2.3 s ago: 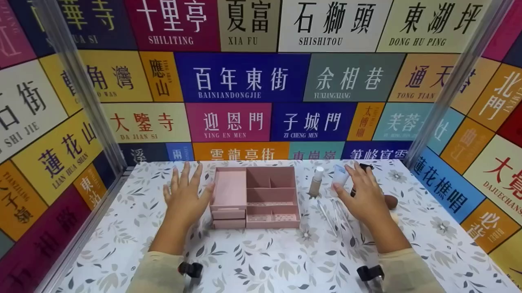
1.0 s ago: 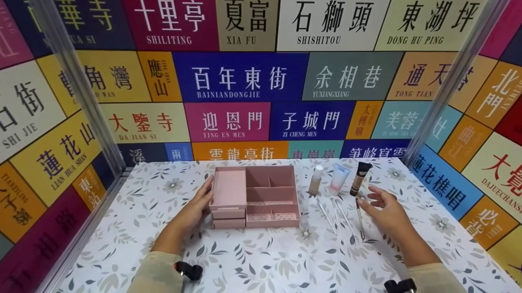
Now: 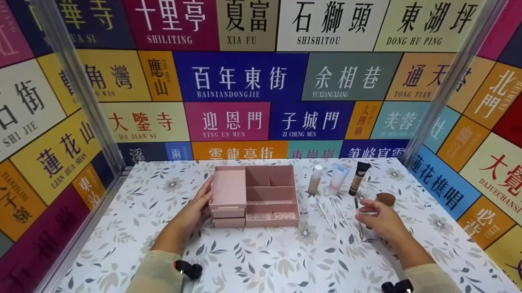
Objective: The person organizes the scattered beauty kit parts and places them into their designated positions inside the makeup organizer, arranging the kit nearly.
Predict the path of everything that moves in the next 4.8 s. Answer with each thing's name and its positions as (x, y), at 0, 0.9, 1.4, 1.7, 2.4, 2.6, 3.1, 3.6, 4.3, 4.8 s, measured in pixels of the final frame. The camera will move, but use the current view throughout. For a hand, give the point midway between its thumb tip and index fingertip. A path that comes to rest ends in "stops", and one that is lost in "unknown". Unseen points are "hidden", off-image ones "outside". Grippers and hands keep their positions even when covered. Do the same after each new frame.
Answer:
dark-tipped makeup brush: (359, 219) (358, 217) (356, 216) (353, 214) (356, 204) (354, 205) (336, 195) (302, 191) (270, 184) (247, 179)
right hand: (362, 205) (361, 216) (365, 217) (366, 215) (362, 205) (358, 202) (341, 196) (307, 192) (273, 182) (251, 175)

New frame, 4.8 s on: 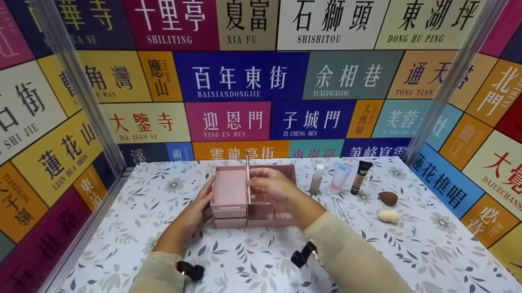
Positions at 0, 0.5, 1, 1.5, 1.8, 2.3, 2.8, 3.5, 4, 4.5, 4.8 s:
dark-tipped makeup brush: (248, 179) (236, 176) (229, 176) (227, 180) (224, 184) (224, 186) (231, 189) (234, 186) stops
right hand: (252, 175) (240, 172) (233, 173) (232, 175) (231, 176) (232, 175) (233, 175) (253, 175) (293, 182) (333, 187) (345, 187)

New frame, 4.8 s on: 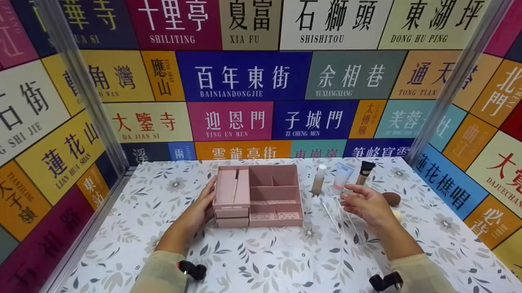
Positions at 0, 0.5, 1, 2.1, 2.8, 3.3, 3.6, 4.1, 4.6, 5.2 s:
white makeup brush: (348, 219) (348, 219) (348, 219) (347, 216) (348, 216) (349, 210) (341, 208) (327, 204) (293, 199) (257, 188)
right hand: (348, 187) (353, 192) (353, 198) (350, 208) (352, 209) (353, 201) (342, 196) (329, 197) (297, 193) (261, 178)

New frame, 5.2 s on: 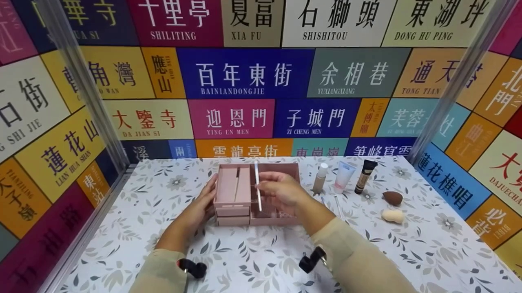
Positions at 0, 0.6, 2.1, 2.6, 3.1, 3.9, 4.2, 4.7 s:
white makeup brush: (258, 186) (237, 177) (229, 184) stops
right hand: (262, 177) (243, 167) (275, 175) (309, 183) (342, 188) (345, 188) (348, 193) (344, 201)

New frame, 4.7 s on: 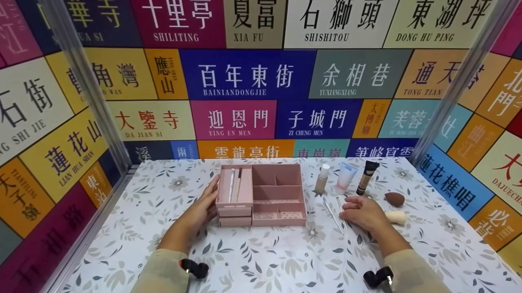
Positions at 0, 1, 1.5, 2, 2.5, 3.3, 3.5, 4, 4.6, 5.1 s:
thin pale pink makeup brush: (343, 217) (347, 216) (348, 214) (334, 207) (313, 206) (274, 188) (265, 185) (251, 181) (246, 180) (246, 181)
right hand: (346, 202) (350, 203) (350, 198) (335, 189) (313, 190) (278, 174) (270, 171) (255, 166) (250, 165) (251, 166)

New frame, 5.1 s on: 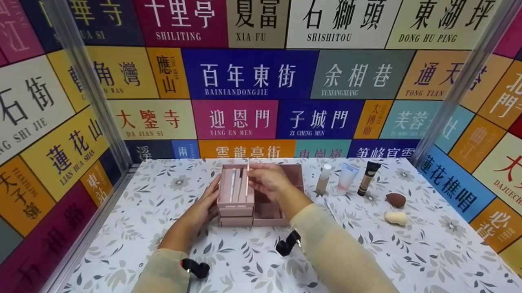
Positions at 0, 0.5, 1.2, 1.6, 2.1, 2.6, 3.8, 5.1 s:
right hand: (252, 166) (254, 166) (285, 175) (303, 178) (332, 183) (337, 189) (334, 207) (340, 199)

